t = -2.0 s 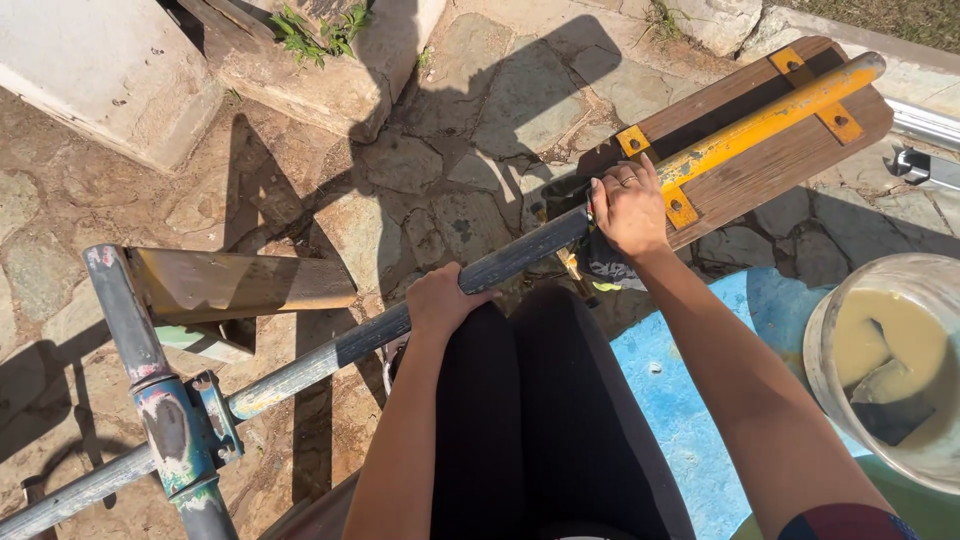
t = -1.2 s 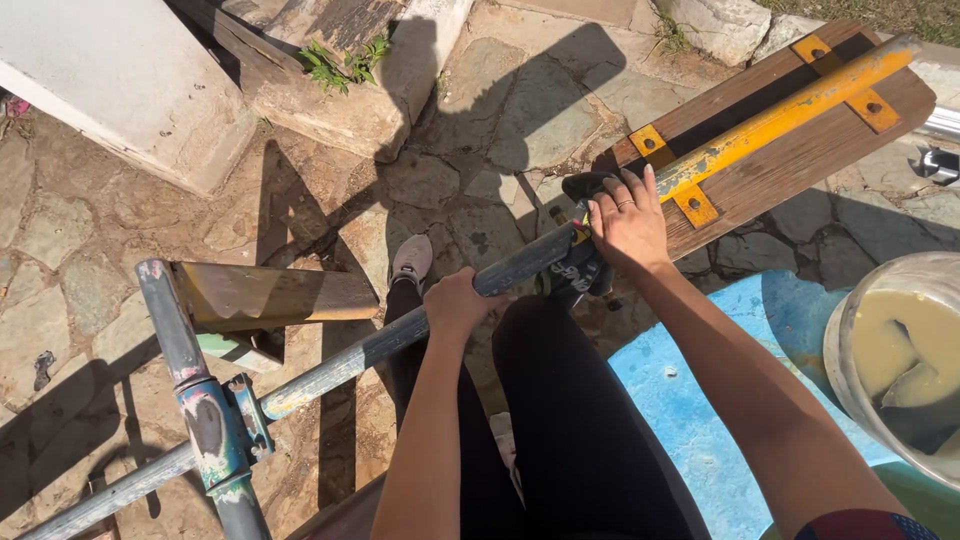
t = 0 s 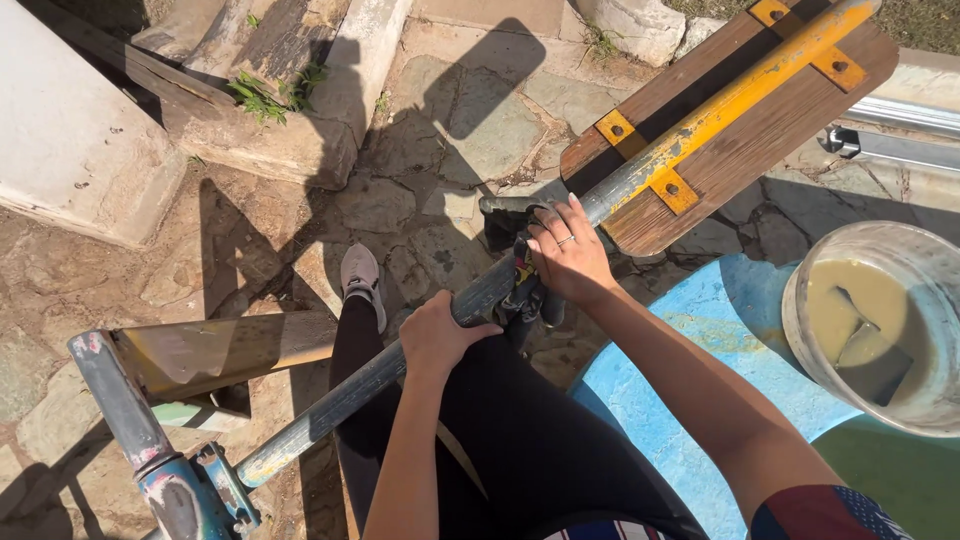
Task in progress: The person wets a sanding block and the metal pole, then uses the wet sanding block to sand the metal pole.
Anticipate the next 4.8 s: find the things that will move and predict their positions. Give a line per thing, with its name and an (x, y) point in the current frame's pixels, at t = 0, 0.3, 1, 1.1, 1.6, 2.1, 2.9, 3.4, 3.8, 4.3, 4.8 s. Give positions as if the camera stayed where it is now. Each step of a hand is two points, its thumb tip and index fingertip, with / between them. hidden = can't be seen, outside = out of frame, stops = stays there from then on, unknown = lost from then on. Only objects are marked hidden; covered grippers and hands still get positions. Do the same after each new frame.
dark patterned rag: (523, 267) (599, 227) (564, 246) (548, 215) (612, 157) (557, 201) (712, 406) (729, 411) stops
dark gray sandpaper piece: (879, 374) (879, 374) (879, 374) (879, 374) (879, 374) (879, 374) (879, 374) (879, 374) (824, 346) (908, 313) (719, 100)
metal seesaw pole with wooden seat: (489, 289) (505, 272) (488, 278) (490, 276) (501, 260) (472, 280) (523, 240) (532, 226) (523, 231) (517, 246) (534, 239)
left hand: (498, 332)/(451, 308) (499, 317)/(450, 308) (462, 285)/(459, 291) (458, 285)/(455, 290) (450, 281)/(450, 292) (435, 277)/(445, 288) (547, 170)/(550, 243) (551, 217)/(520, 251) (540, 231)/(501, 257) (552, 252)/(499, 233) (561, 250)/(515, 249)
right hand: (524, 239)/(530, 228) (642, 170)/(653, 189) (563, 147)/(603, 115) (522, 188)/(559, 146) (634, 87)/(657, 70) (515, 230)/(568, 203) (727, 417)/(714, 386) (829, 343)/(863, 339) (832, 360)/(840, 356) (935, 313)/(929, 316) (677, 146)/(683, 131)

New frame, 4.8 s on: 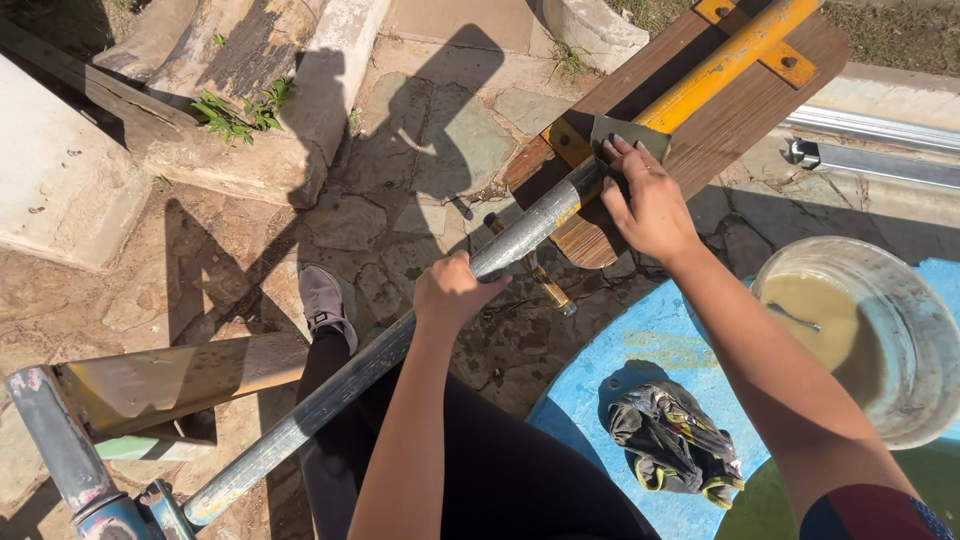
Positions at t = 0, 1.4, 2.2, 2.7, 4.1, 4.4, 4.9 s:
dark gray sandpaper piece: (630, 143) (642, 147) (662, 134) (632, 155) (598, 193) (628, 173) (553, 230)
metal seesaw pole with wooden seat: (483, 267) (495, 262) (494, 267) (485, 269) (465, 280) (475, 274) (455, 279)
left hand: (508, 279)/(466, 277) (505, 287)/(461, 292) (511, 287)/(461, 268) (496, 303)/(462, 289) (478, 299)/(451, 278) (478, 302)/(452, 282) (479, 286)/(455, 285)
right hand: (612, 178)/(618, 163) (558, 184)/(598, 144) (557, 180)/(622, 132) (530, 179)/(605, 162) (499, 204)/(574, 179) (529, 179)/(603, 169) (475, 243)/(541, 214)

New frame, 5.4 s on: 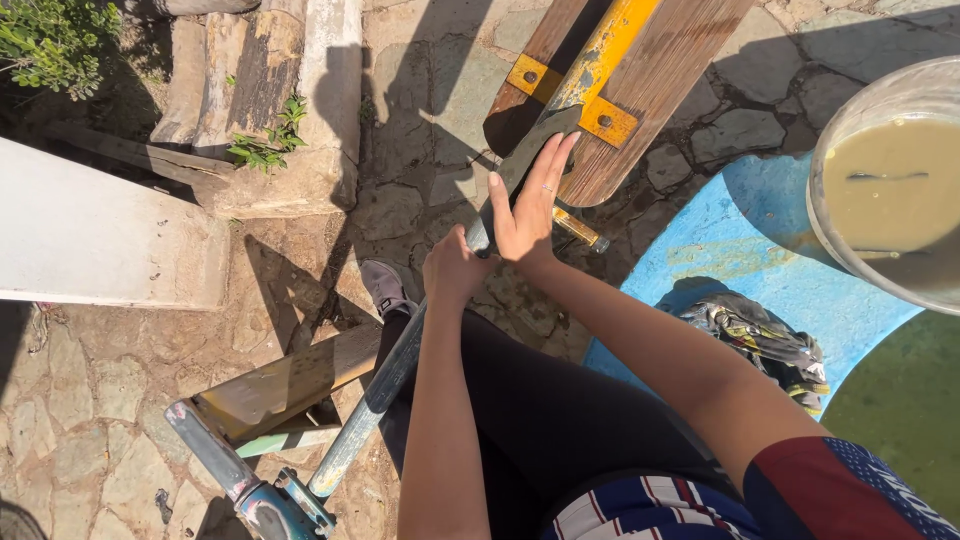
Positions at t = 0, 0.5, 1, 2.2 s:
dark gray sandpaper piece: (537, 150) (523, 153) (505, 176) (509, 166)
right hand: (489, 184)/(553, 139) (483, 175)/(549, 139) (473, 206)/(534, 156) (485, 196)/(533, 135)

